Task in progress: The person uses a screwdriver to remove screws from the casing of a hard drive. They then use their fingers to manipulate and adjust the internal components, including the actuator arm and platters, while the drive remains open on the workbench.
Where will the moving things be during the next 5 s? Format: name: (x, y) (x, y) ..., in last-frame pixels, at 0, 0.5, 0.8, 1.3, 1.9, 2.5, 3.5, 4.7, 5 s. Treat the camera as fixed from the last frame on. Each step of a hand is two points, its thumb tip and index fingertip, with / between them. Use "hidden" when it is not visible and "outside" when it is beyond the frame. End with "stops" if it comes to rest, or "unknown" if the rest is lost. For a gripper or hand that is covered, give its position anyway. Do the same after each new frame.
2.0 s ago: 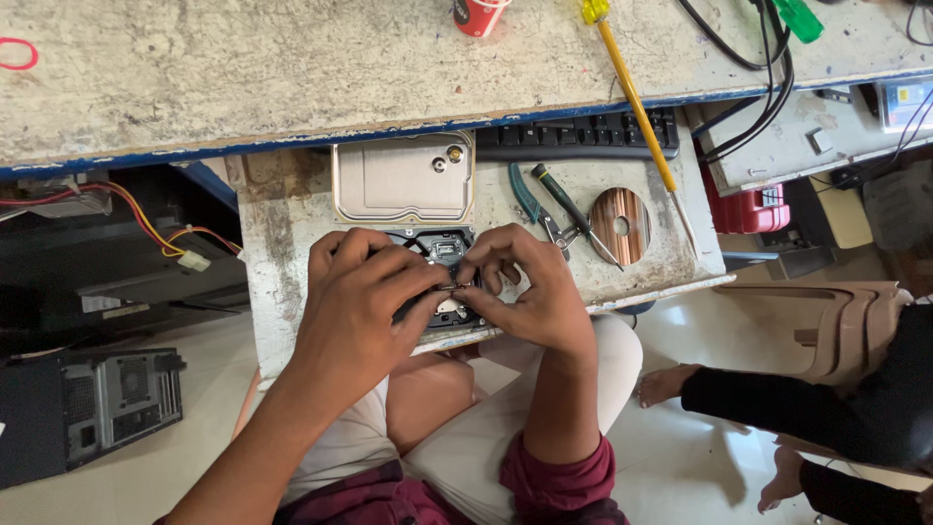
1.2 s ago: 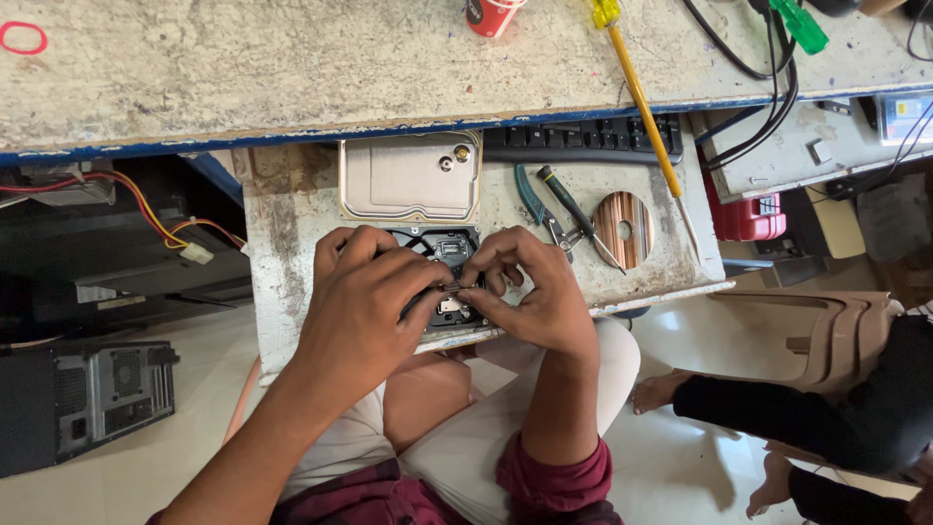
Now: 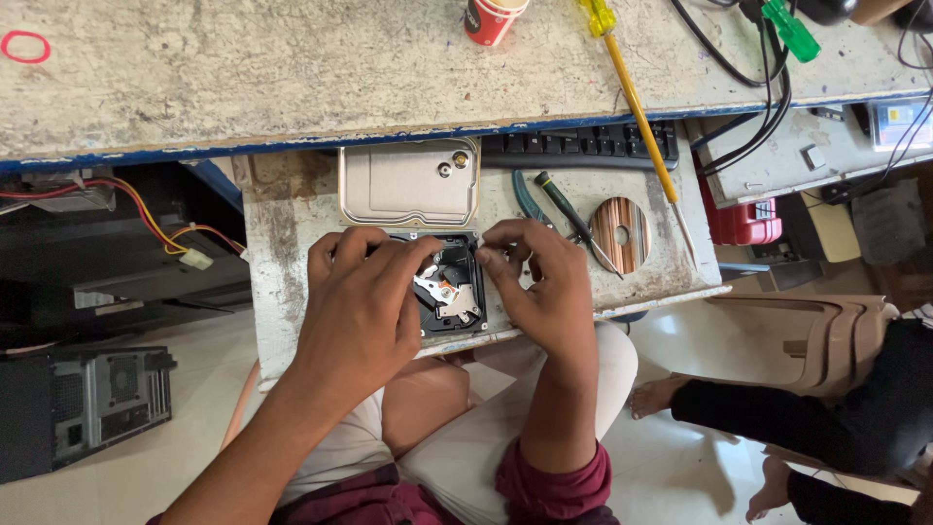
left hand: (408, 289)/(434, 242) (405, 294)/(430, 240) (408, 301)/(431, 253) (412, 304)/(440, 262) (412, 298)/(439, 253) (413, 293)/(437, 247) (401, 298)/(426, 228) (410, 297)/(420, 250) (421, 298)/(430, 259)
right hand: (482, 257)/(493, 244) (474, 243)/(461, 229) (473, 242)/(461, 227) (481, 239)/(467, 222) (463, 271)/(460, 218) (473, 253)/(473, 211) (458, 268)/(459, 255) (470, 274)/(465, 251) (469, 268)/(464, 251)

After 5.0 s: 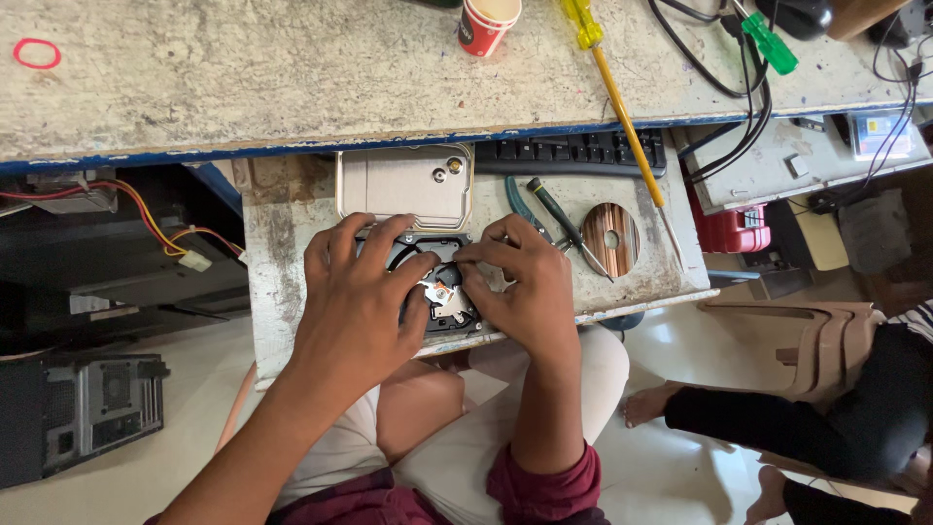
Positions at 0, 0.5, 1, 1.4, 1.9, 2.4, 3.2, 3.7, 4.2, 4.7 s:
left hand: (419, 298)/(427, 260) (420, 299)/(430, 260) (422, 298)/(429, 251) (421, 300)/(427, 255) (411, 297)/(427, 255) (413, 298)/(428, 255) (400, 292)/(419, 234) (382, 281)/(386, 240) (392, 276)/(388, 229) (381, 270)/(386, 230)
right hand: (465, 269)/(460, 252) (460, 276)/(458, 259) (459, 277)/(456, 260) (458, 274)/(452, 256) (471, 279)/(455, 257) (472, 276)/(455, 259) (505, 251)/(483, 231) (568, 228)/(575, 220) (653, 221)/(662, 208) (560, 227)/(571, 200)

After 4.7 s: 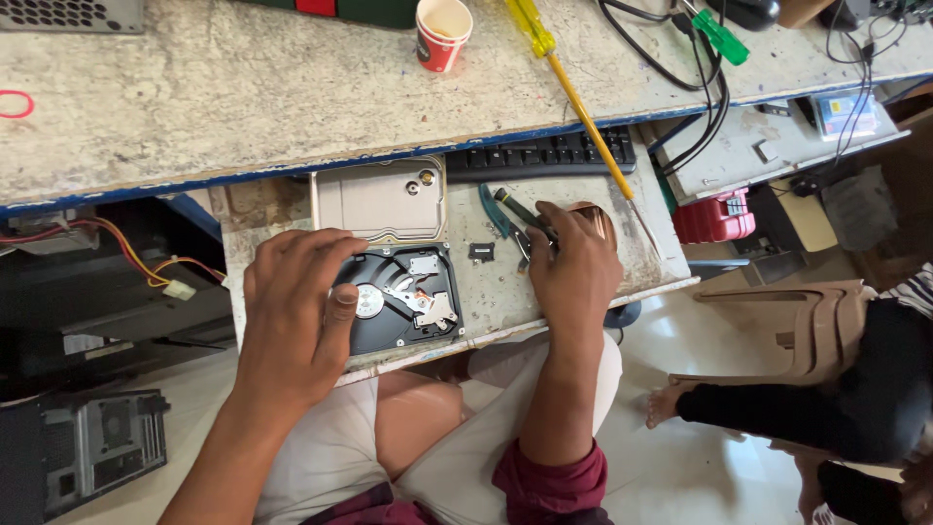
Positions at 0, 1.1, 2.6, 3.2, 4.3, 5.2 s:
dark green precision screwdriver: (535, 223) (456, 263) (474, 277) (469, 281) (466, 292) (453, 297)
left hand: (358, 282)/(363, 245) (421, 371)/(388, 255) (421, 365)/(386, 253) (420, 364)/(388, 253) (419, 358)/(387, 254) (415, 355)/(388, 257)
right hand: (534, 229)/(542, 203) (452, 273)/(502, 216) (482, 282)/(521, 229) (471, 290)/(509, 240) (459, 294)/(503, 256) (490, 296)/(498, 283)

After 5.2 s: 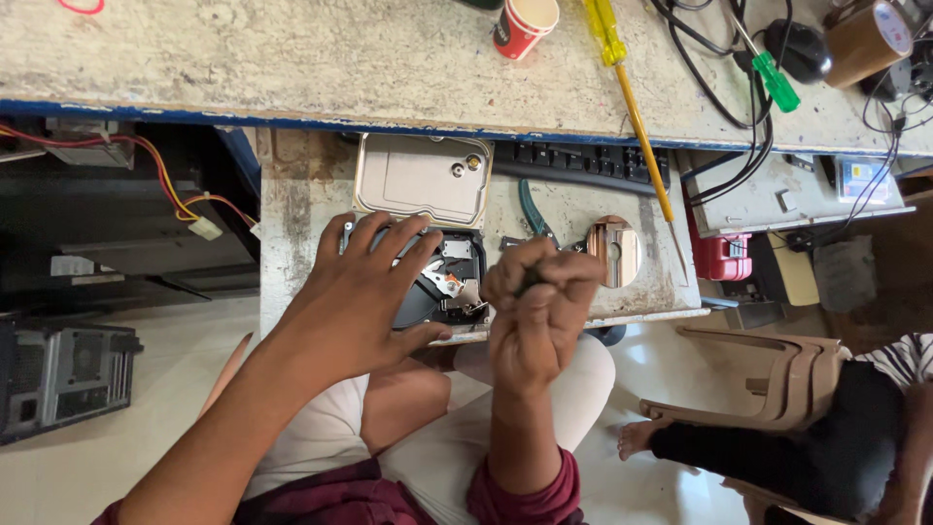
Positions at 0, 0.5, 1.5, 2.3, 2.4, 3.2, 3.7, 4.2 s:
right hand: (542, 292)/(548, 280) (573, 286)/(565, 275) (523, 318)/(546, 261) (518, 275)/(537, 242) (526, 280)/(540, 246) (485, 317)/(536, 265) (552, 284)/(550, 248) (513, 309)/(543, 270)

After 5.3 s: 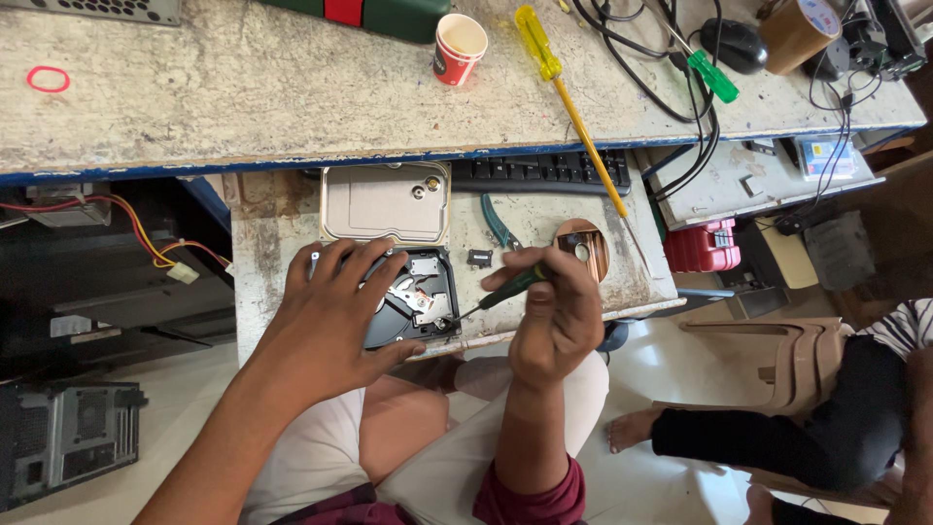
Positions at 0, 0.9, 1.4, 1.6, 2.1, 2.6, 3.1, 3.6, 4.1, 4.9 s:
dark green precision screwdriver: (500, 295) (553, 269) (555, 268) (560, 267) (569, 269) (551, 255) (547, 256) (551, 271) stops
left hand: (413, 352)/(394, 255) (415, 338)/(430, 330) (448, 327)/(467, 307) (422, 327)/(449, 296) (395, 302)/(402, 258) (389, 301)/(402, 254) (389, 302)/(400, 256) (370, 308)/(398, 253) stops
right hand: (540, 282)/(548, 250) (591, 256)/(612, 228) (601, 250)/(620, 222) (602, 249)/(622, 223) (538, 257)/(549, 236) (536, 247)/(536, 226) (533, 247)/(534, 227) (441, 333)/(437, 289) (433, 319)/(428, 295) (432, 325)/(439, 288)

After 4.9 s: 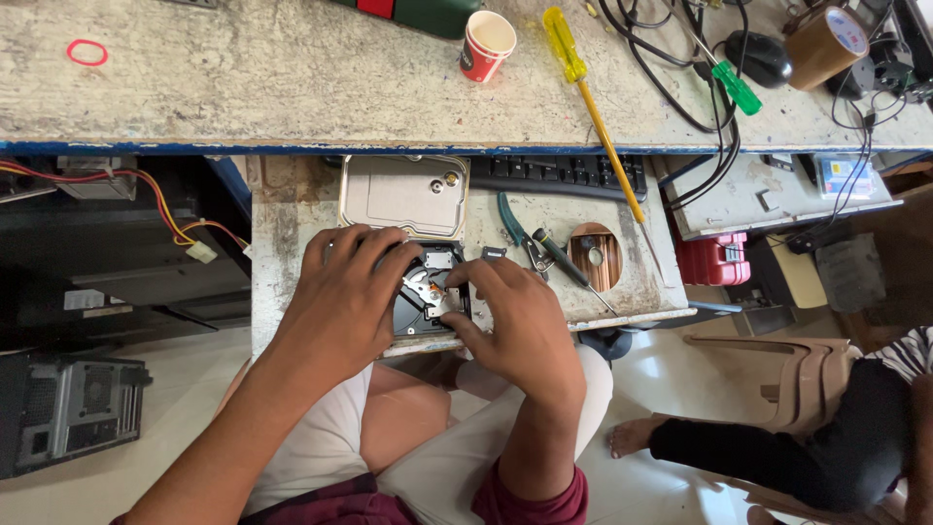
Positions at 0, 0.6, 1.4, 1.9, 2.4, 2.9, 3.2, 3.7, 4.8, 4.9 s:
dark green precision screwdriver: (570, 267) (570, 267) (570, 267) (570, 267) (570, 267) (570, 267) (570, 267) (559, 239) (541, 267) (531, 259)
left hand: (381, 301)/(410, 248) (404, 300)/(410, 268) (422, 319)/(421, 292) (424, 327)/(419, 326) (425, 321)/(424, 278) (418, 319)/(422, 286) (407, 299)/(418, 276) (405, 306)/(423, 282) (457, 353)/(451, 281) (460, 356)/(454, 281)
right hand: (447, 318)/(456, 282) (456, 314)/(463, 292) (451, 322)/(455, 300) (482, 299)/(474, 280) (467, 299)/(457, 276) (478, 283)/(472, 272) (536, 262)/(545, 231) (557, 246)/(561, 221) (541, 261)/(560, 222) (536, 257)/(553, 219)

